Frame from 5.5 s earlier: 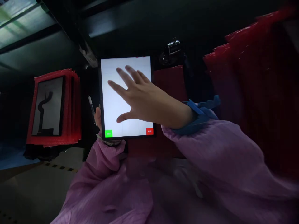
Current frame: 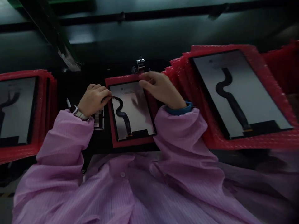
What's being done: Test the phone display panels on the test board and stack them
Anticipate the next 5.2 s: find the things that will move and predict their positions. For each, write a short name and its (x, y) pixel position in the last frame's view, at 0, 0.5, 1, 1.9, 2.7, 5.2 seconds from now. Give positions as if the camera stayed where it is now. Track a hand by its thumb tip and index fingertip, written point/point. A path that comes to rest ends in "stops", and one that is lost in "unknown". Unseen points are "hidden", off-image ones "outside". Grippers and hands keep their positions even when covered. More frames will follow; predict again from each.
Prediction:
display panel with black flex cable: (132, 110) (130, 110) (130, 110) (130, 110) (130, 107) outside
red bubble-wrap sleeve: (132, 111) (132, 111) (132, 111) (132, 111) (128, 109) (7, 118)
orange ribbon cable: (107, 96) (107, 104) (109, 106) hidden (92, 85) (92, 85)
left hand: (110, 98)/(113, 95) (110, 101)/(111, 99) (109, 108)/(108, 107) (111, 104)/(109, 109) (127, 136)/(127, 118) unknown
right hand: (138, 84)/(135, 80) (115, 107)/(114, 109) (115, 109)/(119, 108) (112, 105)/(117, 108) (119, 74)/(120, 66) (134, 79)/(128, 72)

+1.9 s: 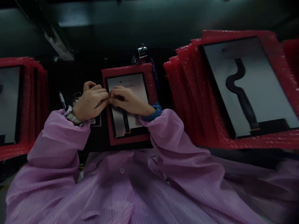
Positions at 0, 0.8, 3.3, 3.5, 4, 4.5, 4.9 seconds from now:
display panel with black flex cable: (128, 107) (129, 103) outside stops
red bubble-wrap sleeve: (130, 105) (129, 104) outside stops
left hand: (108, 99)/(106, 104) (125, 133)/(125, 115) unknown
right hand: (109, 100)/(114, 103) (117, 65)/(118, 55) (133, 71)/(127, 63) (135, 67)/(133, 50) (136, 61)/(136, 45) (133, 69)/(137, 47) (136, 115)/(129, 108)

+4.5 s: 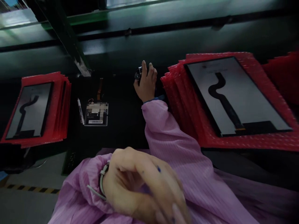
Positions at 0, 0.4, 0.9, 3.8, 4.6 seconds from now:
display panel with black flex cable: (235, 95) (235, 95) (235, 95) (127, 111) (127, 110)
red bubble-wrap sleeve: (239, 100) (239, 100) (239, 100) (130, 114) (130, 112)
right hand: (137, 81)/(140, 66) (137, 117)/(131, 110) (216, 130)/(215, 126) unknown

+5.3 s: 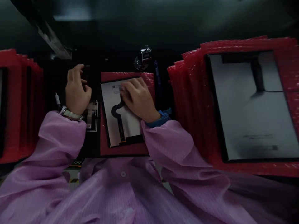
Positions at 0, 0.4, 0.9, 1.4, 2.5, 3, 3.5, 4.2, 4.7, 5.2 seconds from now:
blue pen: (158, 76) (154, 70) (161, 73) (153, 84) (154, 70) (162, 62) (172, 52) (148, 140) (146, 140) (170, 135)
orange ribbon cable: (87, 75) (87, 75) (82, 86) (74, 76) (94, 93) (74, 76) (76, 75) (77, 75) (84, 73) (91, 76)
left hand: (89, 86)/(85, 68) (88, 86)/(78, 63) (95, 82)/(88, 67) (87, 78)/(89, 75) (89, 88)/(101, 79) (84, 77)/(92, 77) (83, 77)/(92, 77) (83, 78)/(92, 79) (84, 77)/(92, 85) (94, 81)/(98, 80)
right hand: (122, 92)/(118, 89) (153, 85)/(153, 75) (160, 82)/(161, 66) (126, 96)/(122, 84) (159, 72)/(152, 81) unknown

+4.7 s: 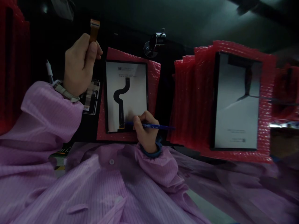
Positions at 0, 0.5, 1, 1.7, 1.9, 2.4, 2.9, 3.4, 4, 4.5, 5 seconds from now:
blue pen: (149, 126) (212, 107) (190, 62) (187, 64) (170, 74) (191, 78) (172, 81) (158, 97) (173, 68) (166, 81) (166, 81)
blue pen cap: hidden hidden hidden (152, 73) (131, 81) (126, 79) (131, 90) (130, 91) hidden hidden hidden
orange ribbon cable: (94, 32) (102, 41) (98, 44) (90, 42) (86, 42) (86, 42) (86, 42) (86, 42) (86, 42) (76, 21) (85, 18)
left hand: (92, 41)/(98, 56) (104, 49)/(106, 51) (99, 46)/(97, 58) (108, 62)/(90, 6) (134, 90)/(135, 78) (123, 83)/(128, 80) (126, 95)/(128, 92) (126, 89)/(125, 94) (98, 56)/(90, 44) (88, 48)/(69, 16) (83, 27)/(87, 40)
right hand: (134, 117)/(140, 127) (184, 88)/(180, 97) (177, 55)/(175, 53) (157, 65)/(167, 60) (139, 76)/(150, 76) (198, 61)/(163, 79) (164, 64)/(143, 85) (157, 82)/(131, 101) (162, 74)/(168, 66) (116, 106)/(118, 79) (117, 105)/(111, 81)

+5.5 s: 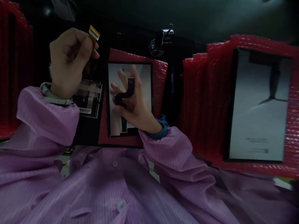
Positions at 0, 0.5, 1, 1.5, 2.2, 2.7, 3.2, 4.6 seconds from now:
orange ribbon cable: (93, 39) (107, 70) (112, 88) (111, 88) (112, 89) (110, 83) (93, 79) hidden
left hand: (93, 40)/(98, 51) (112, 69)/(111, 75) (115, 86)/(111, 90) (114, 85)/(109, 91) (117, 90)/(112, 93) (118, 82)/(114, 81) (89, 111)/(90, 101) unknown
right hand: (116, 107)/(127, 66) (124, 102)/(116, 107) (118, 93)/(116, 97) (119, 92)/(119, 96) (118, 94)/(119, 99) (119, 91)/(115, 94) (157, 86)/(142, 81) (111, 122)/(106, 95)

